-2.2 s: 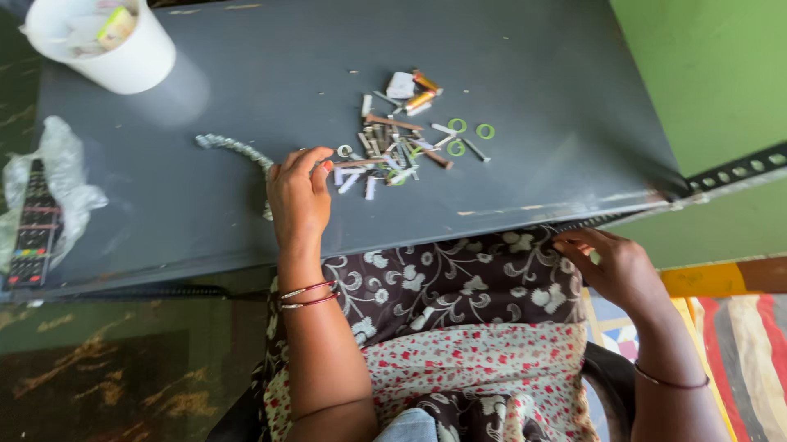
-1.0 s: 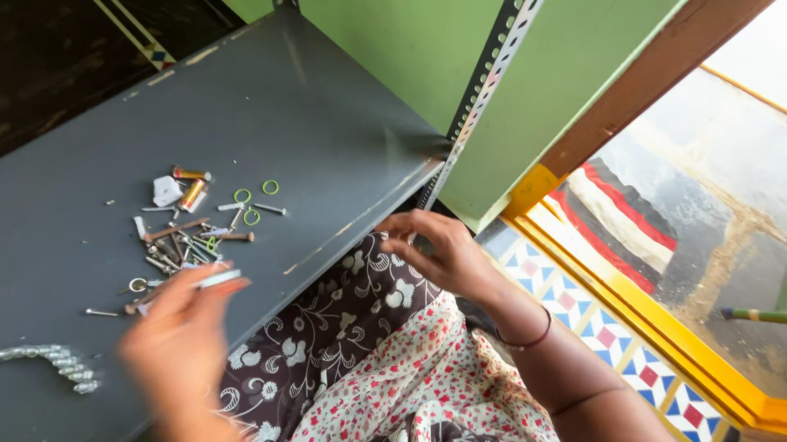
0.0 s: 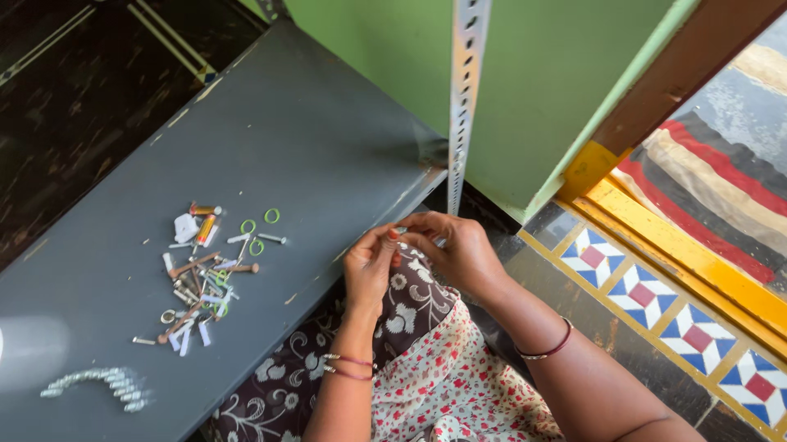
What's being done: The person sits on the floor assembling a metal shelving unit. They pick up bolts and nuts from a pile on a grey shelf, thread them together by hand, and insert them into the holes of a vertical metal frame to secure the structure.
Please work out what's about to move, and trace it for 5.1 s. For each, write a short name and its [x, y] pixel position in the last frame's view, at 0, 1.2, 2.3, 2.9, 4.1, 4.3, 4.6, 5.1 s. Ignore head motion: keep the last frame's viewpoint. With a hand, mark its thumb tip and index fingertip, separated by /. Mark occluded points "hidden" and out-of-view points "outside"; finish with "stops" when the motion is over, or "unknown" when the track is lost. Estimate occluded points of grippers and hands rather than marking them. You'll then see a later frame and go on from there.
short silver bolt: [400, 231] [390, 244] [390, 244] hidden [381, 245] [384, 248] [386, 251] [408, 233]
small silver nut: hidden [390, 243] [392, 243] hidden [384, 248] [386, 250] [394, 242] [406, 230]
left hand: [394, 233]/[400, 227] [385, 247]/[401, 243] [384, 244]/[397, 259] [382, 242]/[390, 260] [379, 248]/[390, 250] [383, 252]/[389, 247] [382, 246]/[396, 261] [397, 234]/[409, 232]
right hand: [406, 241]/[405, 225] [396, 248]/[395, 237] [391, 249]/[389, 240] [401, 250]/[399, 238] [398, 253]/[396, 243] [397, 254]/[398, 242] [391, 255]/[392, 243] [411, 234]/[410, 234]

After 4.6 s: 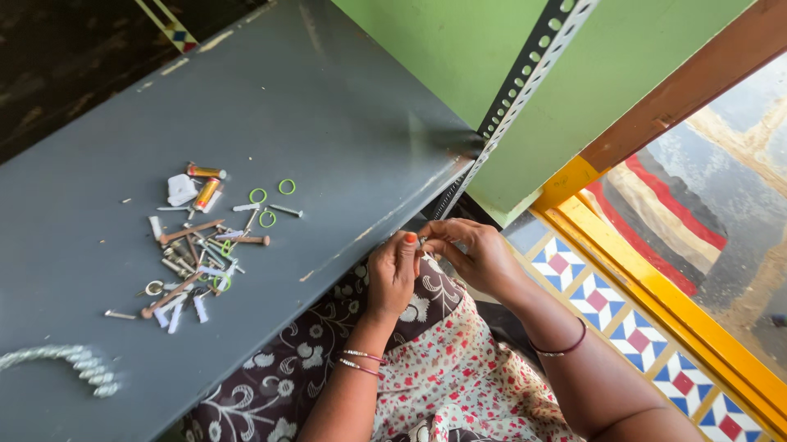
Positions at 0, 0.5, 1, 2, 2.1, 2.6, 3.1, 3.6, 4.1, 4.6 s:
short silver bolt: [422, 241] [442, 222] [444, 221] [446, 221] [447, 221] [449, 219] [445, 219] stops
small silver nut: [425, 233] [437, 222] [438, 221] [442, 222] [444, 222] [447, 219] [444, 219] [442, 220] stops
left hand: [411, 236]/[420, 253] [429, 225]/[438, 224] [437, 227]/[441, 217] [449, 227]/[440, 209] [452, 232]/[436, 207] [455, 231]/[449, 208] [448, 228]/[442, 206] [451, 230]/[442, 208] [449, 230]/[443, 211] [447, 230]/[435, 210]
right hand: [425, 246]/[425, 234] [446, 226]/[442, 226] [456, 223]/[448, 226] [457, 220]/[445, 219] stops

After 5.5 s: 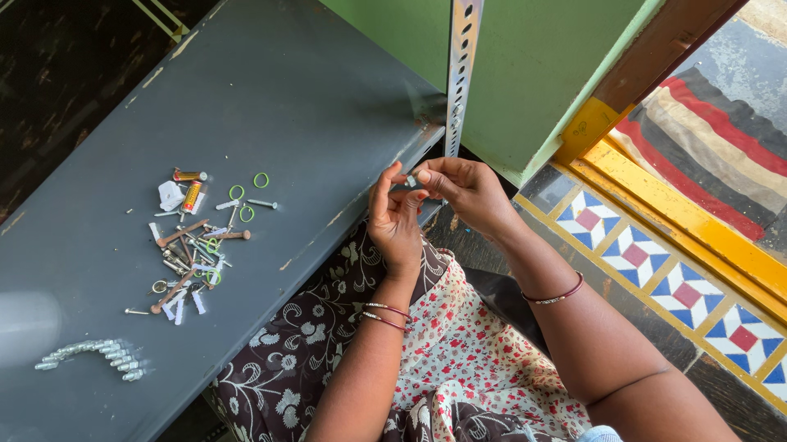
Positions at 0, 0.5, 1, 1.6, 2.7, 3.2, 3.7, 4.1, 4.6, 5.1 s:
short silver bolt: [412, 180] [413, 180] [415, 180] [414, 181] [412, 183] [409, 182] [405, 188] [422, 187] [419, 197] [416, 204]
small silver nut: [409, 180] [410, 181] [413, 182] [412, 182] [409, 184] [404, 184] [395, 189] hidden hidden hidden
left hand: [415, 190]/[403, 171] [414, 190]/[403, 169] [417, 189]/[409, 169] [417, 187]/[413, 172] [416, 192]/[408, 173] [412, 190]/[406, 173] [403, 186]/[399, 184] [393, 174]/[410, 201] [400, 178]/[418, 210] [400, 186]/[417, 218]
right hand: [421, 175]/[414, 175] [422, 174]/[415, 174] [424, 173]/[416, 175] [423, 176]/[417, 177] [423, 177]/[415, 178] [421, 177]/[416, 177] [422, 183]/[417, 183] [439, 194]/[436, 185] [428, 209]/[423, 191] [417, 213]/[417, 199]

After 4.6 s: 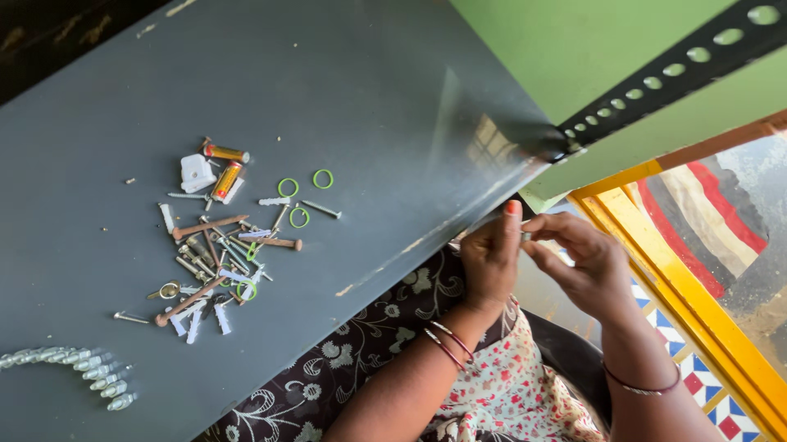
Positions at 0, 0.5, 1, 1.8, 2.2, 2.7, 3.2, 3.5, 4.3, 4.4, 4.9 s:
short silver bolt: [525, 236] [522, 244] [524, 242] [539, 242] [546, 242] [543, 244] [527, 255] [526, 254] [648, 172] [647, 152] hidden
small silver nut: hidden hidden [514, 244] [526, 240] [533, 241] [528, 242] hidden hidden [519, 233] [519, 212] [536, 172]
left hand: [512, 211]/[517, 250] [508, 218]/[512, 257] [499, 226]/[510, 260] [524, 245]/[526, 228] [532, 248]/[536, 229] [529, 249]/[530, 230] [502, 234]/[507, 264] [497, 231]/[502, 268] [521, 236]/[528, 224] [514, 217]/[529, 201] [549, 125]/[549, 108]
right hand: [531, 252]/[528, 229] [526, 258]/[527, 240] [535, 253]/[529, 239] [550, 252]/[538, 238] [557, 254]/[546, 239] [556, 258]/[546, 243] [538, 271]/[529, 258] [540, 267]/[532, 250] [662, 182]/[653, 171] [655, 164]/[647, 157] [595, 142]/[601, 129]

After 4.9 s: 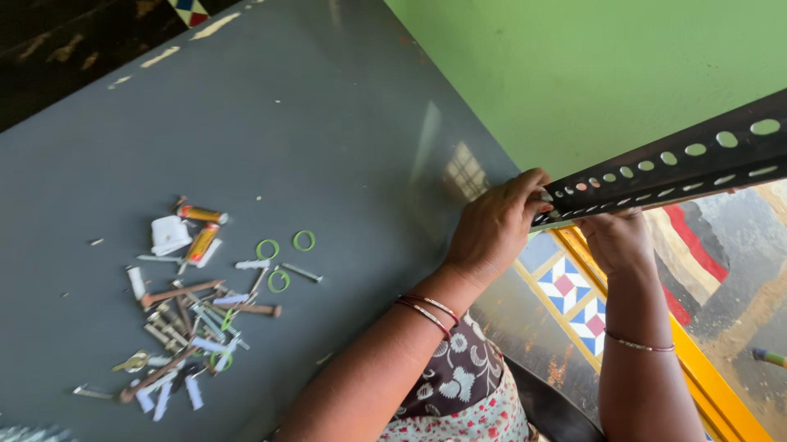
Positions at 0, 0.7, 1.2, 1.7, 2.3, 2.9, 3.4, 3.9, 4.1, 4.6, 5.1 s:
small silver nut: [529, 246] [550, 191] [554, 194] stops
left hand: [542, 197]/[542, 181] [543, 198]/[548, 181] [548, 195]/[552, 185] [545, 194]/[547, 188] [544, 193]/[548, 189] [549, 196]/[549, 189] [547, 193]/[547, 190] [557, 203]/[552, 188] stops
right hand: [581, 203]/[587, 191] [590, 204]/[593, 204] [594, 201]/[591, 195] [592, 202]/[593, 201] [589, 201]/[591, 208] [592, 198]/[591, 208] [587, 195]/[592, 201] [581, 203]/[583, 199] [580, 204]/[578, 199] [577, 210]/[574, 201] [580, 205]/[580, 201]

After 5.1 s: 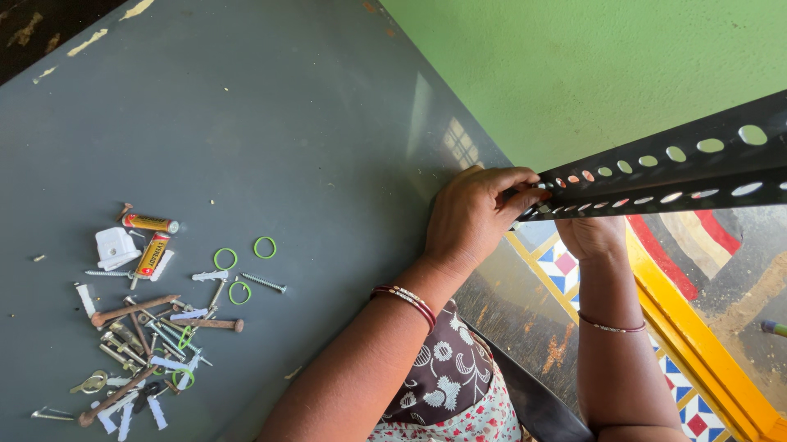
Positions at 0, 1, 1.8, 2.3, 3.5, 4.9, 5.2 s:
left hand: [541, 191]/[533, 182] [537, 197]/[537, 159] [540, 197]/[531, 161] [541, 198]/[530, 168] [541, 196]/[528, 165] [547, 191]/[530, 186] [545, 193]/[531, 186]
right hand: [570, 186]/[571, 181] [578, 187]/[575, 187] [573, 182]/[566, 180] [577, 183]/[573, 182] [576, 184]/[578, 184] [577, 186]/[574, 184] [551, 188]/[551, 188]

